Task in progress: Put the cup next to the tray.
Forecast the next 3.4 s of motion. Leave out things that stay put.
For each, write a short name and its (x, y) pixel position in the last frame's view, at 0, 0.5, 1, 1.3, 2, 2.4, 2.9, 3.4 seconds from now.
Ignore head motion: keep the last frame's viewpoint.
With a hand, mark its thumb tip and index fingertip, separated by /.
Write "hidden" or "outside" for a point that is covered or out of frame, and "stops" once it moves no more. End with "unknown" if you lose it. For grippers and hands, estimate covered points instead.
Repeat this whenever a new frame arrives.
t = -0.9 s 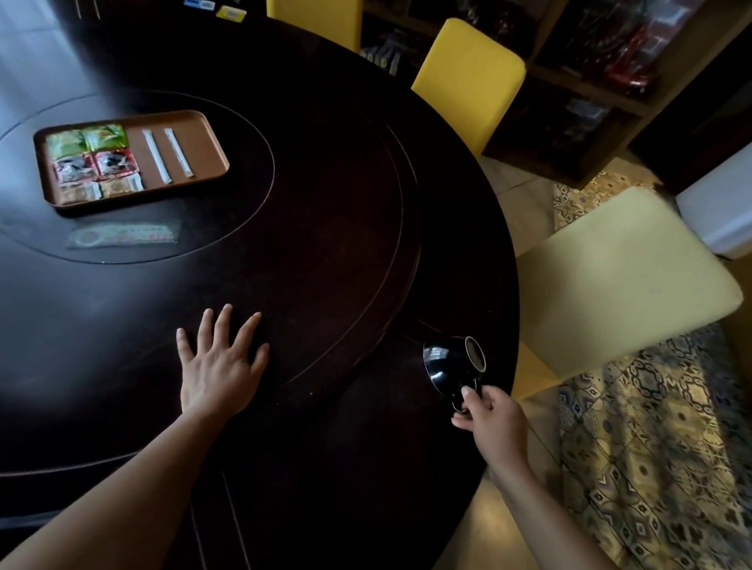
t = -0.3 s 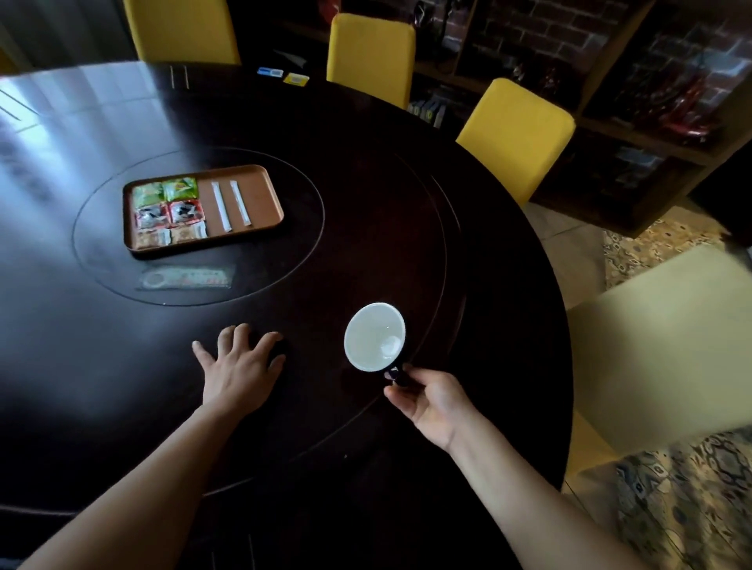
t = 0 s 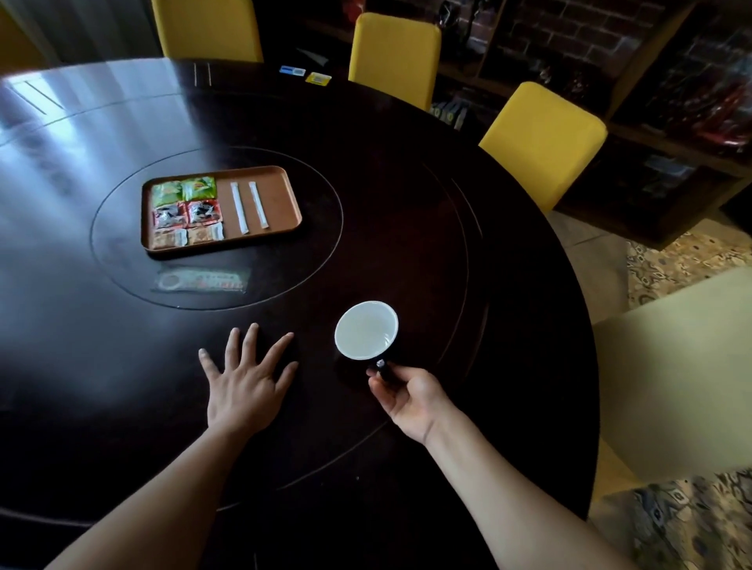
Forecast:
black cup with white interior: (368, 336) (380, 339) (384, 340) (381, 321) (326, 199) (316, 184) stops
left hand: (292, 362)/(285, 330) (293, 362)/(284, 330) (293, 363)/(285, 334) (277, 319)/(268, 301) (270, 317)/(257, 293) stops
right hand: (385, 368)/(376, 369) (396, 375)/(385, 369) (392, 372)/(392, 387) (396, 343)/(402, 366) (343, 214)/(346, 230) (328, 197)/(332, 213) (320, 200)/(327, 209) (316, 199)/(323, 205)

